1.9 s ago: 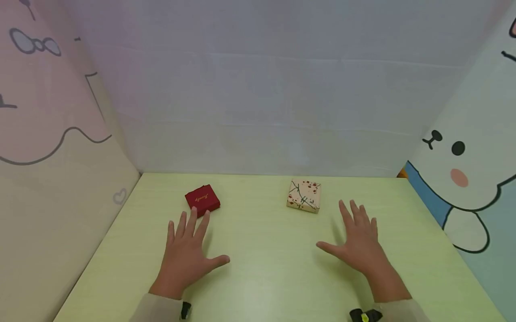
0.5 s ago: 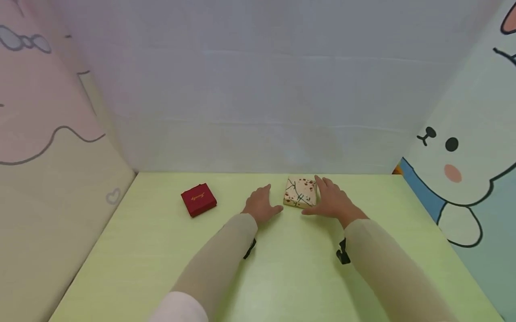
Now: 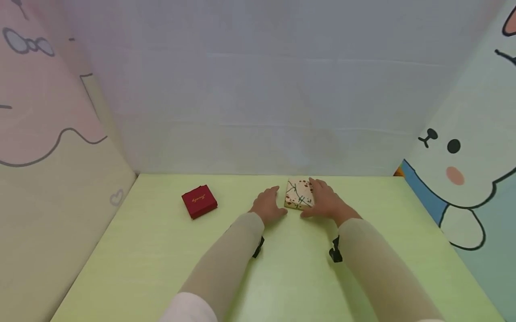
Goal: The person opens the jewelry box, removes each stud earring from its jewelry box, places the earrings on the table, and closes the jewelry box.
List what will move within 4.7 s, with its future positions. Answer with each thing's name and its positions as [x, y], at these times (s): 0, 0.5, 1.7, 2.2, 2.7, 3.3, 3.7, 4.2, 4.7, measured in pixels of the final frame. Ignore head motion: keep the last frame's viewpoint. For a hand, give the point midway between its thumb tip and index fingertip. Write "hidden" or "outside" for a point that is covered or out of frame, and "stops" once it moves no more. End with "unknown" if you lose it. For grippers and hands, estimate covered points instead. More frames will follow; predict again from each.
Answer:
floral patterned box lid: [299, 193] [298, 192] [286, 196] [274, 205] [270, 211] [266, 218] stops
left hand: [281, 197] [286, 198] [274, 199] [263, 207] [258, 215] [255, 219] stops
right hand: [304, 196] [304, 194] [288, 199] [276, 207] [272, 214] [269, 221] [267, 223] [262, 222] [262, 221]

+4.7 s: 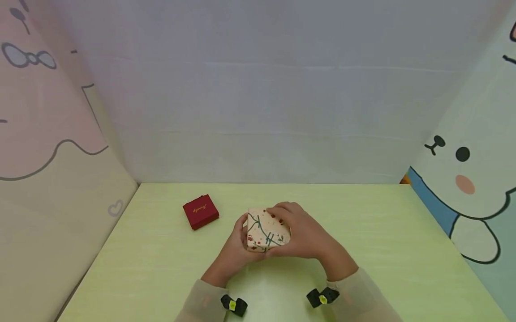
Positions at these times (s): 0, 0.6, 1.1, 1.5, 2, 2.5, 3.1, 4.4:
floral patterned box lid: [268, 229] [269, 226] [269, 224] [270, 225] [283, 202] [296, 183] [298, 187] [301, 199]
cream jewelry box base with black insert: hidden [262, 249] [262, 248] [260, 247] [265, 230] stops
right hand: [264, 232] [267, 229] [266, 228] [268, 228] [282, 205] [295, 184] [299, 189] [303, 201]

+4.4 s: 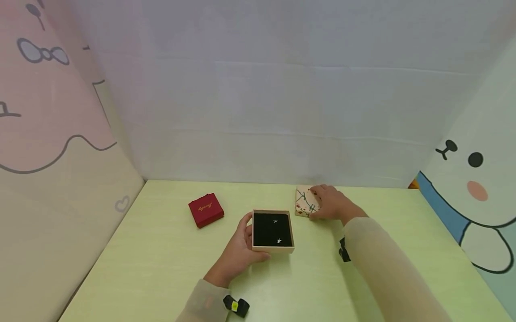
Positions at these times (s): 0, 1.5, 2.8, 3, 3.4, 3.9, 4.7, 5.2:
small silver stud earring: [279, 241] [280, 241] [282, 244] [282, 245] [282, 247] stops
right hand: [309, 202] [287, 222] [281, 241] [281, 243] [281, 247] [280, 248] [283, 249] [285, 249]

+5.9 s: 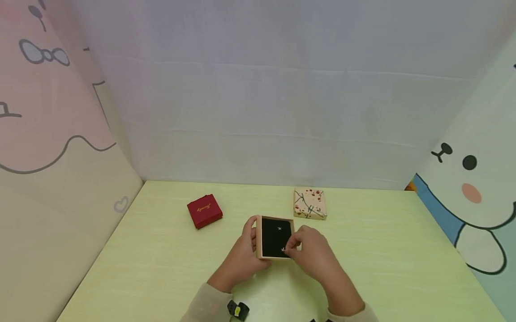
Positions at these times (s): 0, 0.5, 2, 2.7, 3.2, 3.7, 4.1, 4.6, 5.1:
small silver stud earring: [283, 250] hidden hidden hidden hidden hidden hidden [291, 247] [311, 235]
right hand: [284, 252] [283, 256] [285, 256] [281, 256] [285, 257] [286, 254] [288, 253] [292, 249] [310, 237]

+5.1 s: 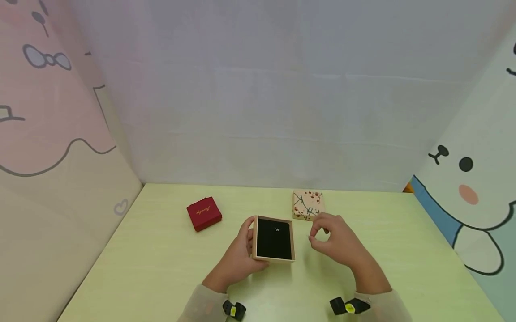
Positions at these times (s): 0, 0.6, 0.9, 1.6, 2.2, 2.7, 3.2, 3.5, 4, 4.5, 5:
right hand: [309, 239] [316, 232] [315, 233] [317, 233] [301, 223] [287, 226] [279, 230] [278, 231] stops

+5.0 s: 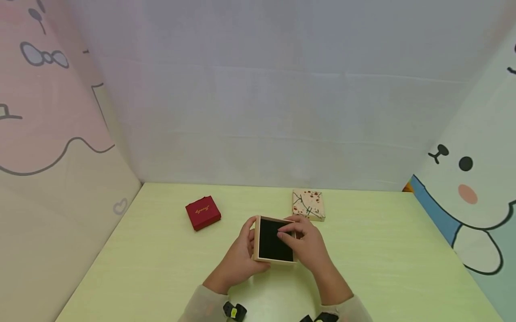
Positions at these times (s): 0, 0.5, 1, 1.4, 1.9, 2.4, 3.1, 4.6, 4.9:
small silver stud earring: [278, 232] [280, 232] [282, 234] [284, 233] [301, 222] [304, 222] [303, 229] hidden hidden
right hand: [277, 233] [278, 233] [281, 235] [284, 233] [301, 224] [304, 223] [303, 230] stops

